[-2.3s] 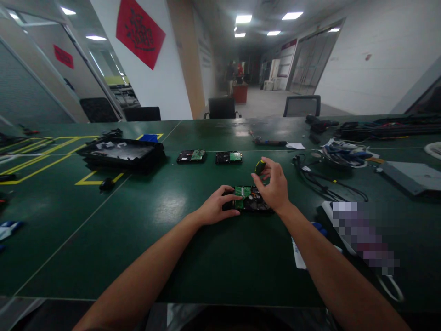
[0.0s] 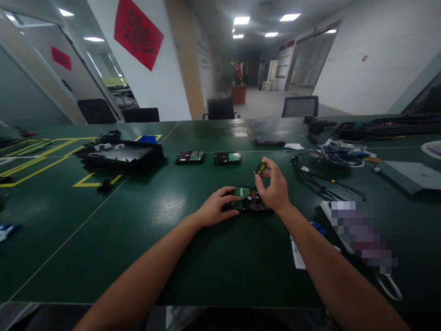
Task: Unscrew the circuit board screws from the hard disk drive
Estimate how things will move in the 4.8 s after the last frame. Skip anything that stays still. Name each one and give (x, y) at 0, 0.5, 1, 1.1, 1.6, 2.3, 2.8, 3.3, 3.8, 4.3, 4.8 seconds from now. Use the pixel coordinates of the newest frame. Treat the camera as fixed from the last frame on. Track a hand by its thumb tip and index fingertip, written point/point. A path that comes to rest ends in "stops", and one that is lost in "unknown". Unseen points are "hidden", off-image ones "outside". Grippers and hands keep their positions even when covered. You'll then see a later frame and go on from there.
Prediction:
hard disk drive with green circuit board: (250, 200) (250, 199) (250, 200) (250, 200) (250, 200) (250, 200) (251, 198) (237, 189) stops
yellow and black screwdriver: (260, 171) (258, 171) (259, 171) (259, 171) (260, 171) (261, 172) (298, 170) (276, 186) (273, 187) (270, 189) (266, 191)
right hand: (257, 176)/(264, 158) (258, 176)/(263, 158) (257, 176)/(263, 158) (256, 176)/(263, 159) (258, 176)/(264, 157) (256, 176)/(264, 158) (293, 169)/(300, 155) (268, 184)/(264, 179) (265, 184)/(263, 184) (265, 184)/(264, 185) (256, 188)/(256, 190)

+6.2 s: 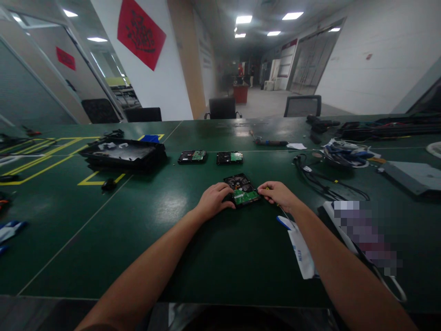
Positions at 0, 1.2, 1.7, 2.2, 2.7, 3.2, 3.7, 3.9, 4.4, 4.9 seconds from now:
yellow and black screwdriver: (270, 190) (269, 189) (272, 189) (275, 186) (280, 173) (271, 174) (262, 177) (261, 178) (257, 177) (252, 177)
left hand: (236, 205)/(234, 193) (242, 203)/(238, 198) (241, 205)/(245, 194) (242, 206)/(250, 184) (242, 212)/(247, 188) (249, 213)/(243, 186) (244, 220)/(245, 190) (244, 220)/(245, 191) (242, 217)/(245, 190) (241, 216)/(244, 191)
right hand: (259, 190)/(258, 190) (261, 189)/(260, 190) (266, 188)/(267, 189) (272, 186)/(271, 186) (271, 171)/(276, 161) (267, 176)/(271, 160) (256, 182)/(263, 162) (255, 183)/(262, 163) (253, 184)/(257, 163) (250, 184)/(251, 163)

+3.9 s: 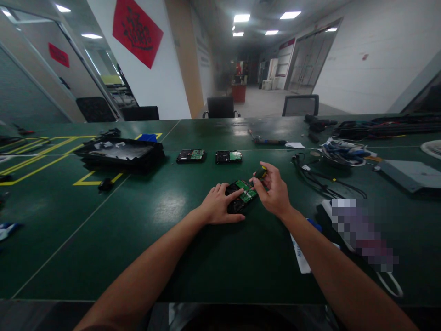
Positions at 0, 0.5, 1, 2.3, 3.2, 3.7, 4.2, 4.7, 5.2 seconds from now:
yellow and black screwdriver: (260, 177) (256, 176) (252, 176) (250, 176) (252, 175) (253, 176) (254, 175) (258, 178) (253, 177)
right hand: (255, 182)/(261, 162) (253, 183)/(257, 162) (250, 183)/(251, 162) stops

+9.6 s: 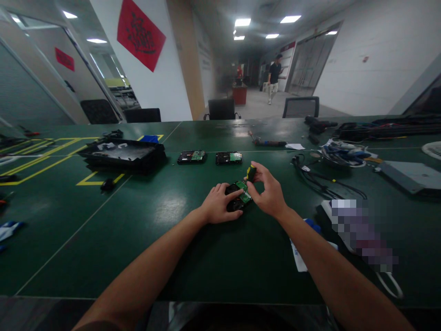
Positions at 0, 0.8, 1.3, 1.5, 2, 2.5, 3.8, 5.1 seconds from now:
yellow and black screwdriver: (251, 175) (252, 175) (252, 175) (251, 177) (251, 176) (251, 177) (278, 185) (275, 187)
right hand: (249, 183)/(252, 162) (250, 183)/(254, 162) (250, 183)/(253, 163) (249, 184)/(251, 164) (249, 184)/(252, 163) (248, 185)/(251, 164) (275, 185)/(273, 182) (270, 187)/(269, 186)

